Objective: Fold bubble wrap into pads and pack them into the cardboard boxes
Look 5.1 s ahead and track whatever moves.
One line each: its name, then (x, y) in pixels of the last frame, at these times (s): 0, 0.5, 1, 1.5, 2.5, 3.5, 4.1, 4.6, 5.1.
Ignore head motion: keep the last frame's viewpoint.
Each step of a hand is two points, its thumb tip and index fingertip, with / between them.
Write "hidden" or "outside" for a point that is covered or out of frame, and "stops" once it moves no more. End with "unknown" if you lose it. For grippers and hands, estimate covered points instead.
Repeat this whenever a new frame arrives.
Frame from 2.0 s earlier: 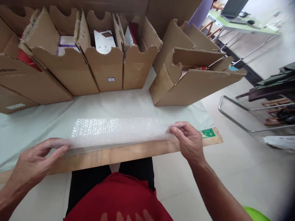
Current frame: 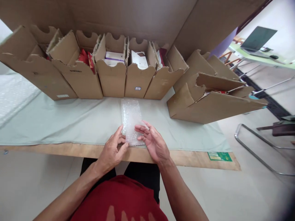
long bubble wrap sheet: (132, 122) (130, 122) (132, 123) (128, 126) (130, 125) (130, 126) (133, 133) (153, 148) outside
left hand: (126, 143)/(123, 124) (126, 141)/(127, 144) (127, 149)/(132, 142) (122, 140)/(122, 133) (123, 145)/(129, 136) (123, 127)/(119, 122) (137, 137)/(133, 124) (148, 147)/(144, 124) (214, 103)/(220, 100)
right hand: (149, 128)/(142, 122) (140, 129)/(143, 115) (140, 142)/(133, 140) (139, 135)/(137, 126) (137, 132)/(135, 126) (132, 137)/(129, 128) (139, 141)/(137, 138) (155, 148)/(155, 145) outside

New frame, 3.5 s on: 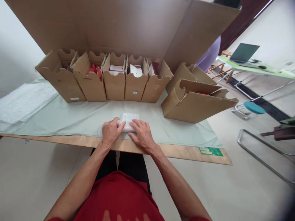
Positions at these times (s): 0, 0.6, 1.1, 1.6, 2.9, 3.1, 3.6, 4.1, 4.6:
long bubble wrap sheet: (129, 122) (131, 126) (147, 137) (252, 85) hidden hidden (197, 118) hidden hidden
cardboard box with red and yellow snack bag: (196, 103) (196, 103) (196, 103) (197, 106) (197, 106) (194, 113) (173, 115) (187, 117) (189, 116)
left hand: (123, 123)/(120, 119) (133, 128)/(131, 120) (143, 137)/(140, 119) (193, 101)/(198, 99) (184, 112)/(175, 97) unknown
right hand: (130, 131)/(128, 124) (136, 132)/(135, 131) (149, 137)/(148, 135) (262, 87)/(265, 89) (220, 115)/(220, 108) (217, 122)/(219, 118) (196, 127)/(199, 122) (191, 144)/(210, 136) (185, 133)/(213, 124)

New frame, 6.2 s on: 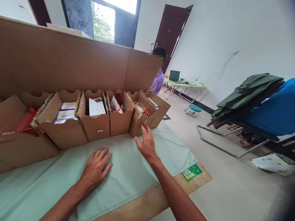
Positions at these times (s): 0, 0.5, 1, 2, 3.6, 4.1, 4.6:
cardboard box with red and white pouch: (120, 114) (120, 114) (117, 112) (158, 163) (167, 139) stops
left hand: (108, 162)/(111, 155) (108, 161)/(111, 155) (109, 162)/(111, 155) (127, 175)/(124, 154) outside outside outside
right hand: (137, 137)/(139, 125) (137, 136)/(136, 129) (124, 117)/(121, 115) (179, 198)/(182, 175) unknown

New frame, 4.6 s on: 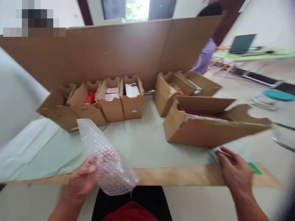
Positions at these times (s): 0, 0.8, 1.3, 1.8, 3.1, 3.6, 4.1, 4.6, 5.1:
short bubble wrap sheet: (107, 158) (159, 150) (145, 154) (131, 158) (133, 157) (133, 157) (134, 151) (136, 148) (139, 149)
left hand: (95, 160)/(102, 160) (149, 163)/(145, 166) unknown
right hand: (218, 148)/(218, 148) (222, 155)/(222, 153) (246, 148)/(278, 134) (241, 131)/(242, 127) (145, 156)/(140, 151) (159, 173)/(154, 158) (162, 164)/(159, 164) (158, 153)/(156, 139) (161, 151)/(159, 141)

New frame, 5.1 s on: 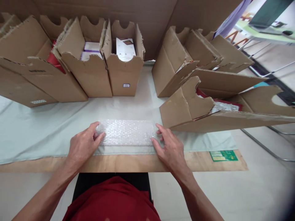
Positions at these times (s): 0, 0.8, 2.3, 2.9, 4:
short bubble wrap sheet: (127, 133) (124, 133) (103, 135) (100, 138) (100, 152)
left hand: (100, 132)/(98, 125) (101, 143)/(107, 140) (93, 148)/(92, 139) (95, 156)/(99, 150) (97, 154)/(100, 146)
right hand: (153, 137)/(152, 125) (153, 141)/(147, 139) (118, 142)/(116, 129) (111, 148)/(106, 148) (110, 158)/(104, 153)

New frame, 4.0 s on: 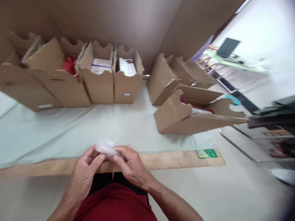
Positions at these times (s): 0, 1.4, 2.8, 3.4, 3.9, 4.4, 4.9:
short bubble wrap sheet: (107, 150) (197, 104) (203, 104) (200, 106) (196, 111) (183, 113) (174, 111)
cardboard box with red and white pouch: (196, 114) (196, 114) (196, 114) (196, 114) (197, 124) (190, 126) (170, 122)
left hand: (105, 151)/(105, 146) (130, 158)/(132, 153) (157, 159)/(160, 155) (164, 146)/(165, 132) (169, 142)/(161, 121) (154, 150)/(141, 127) (145, 114)/(139, 95)
right hand: (116, 154)/(111, 150) (206, 100)/(204, 103) (211, 107)/(206, 113) (268, 128)/(264, 120) (203, 148)/(205, 136) (191, 155)/(196, 147) (160, 173)/(166, 160)

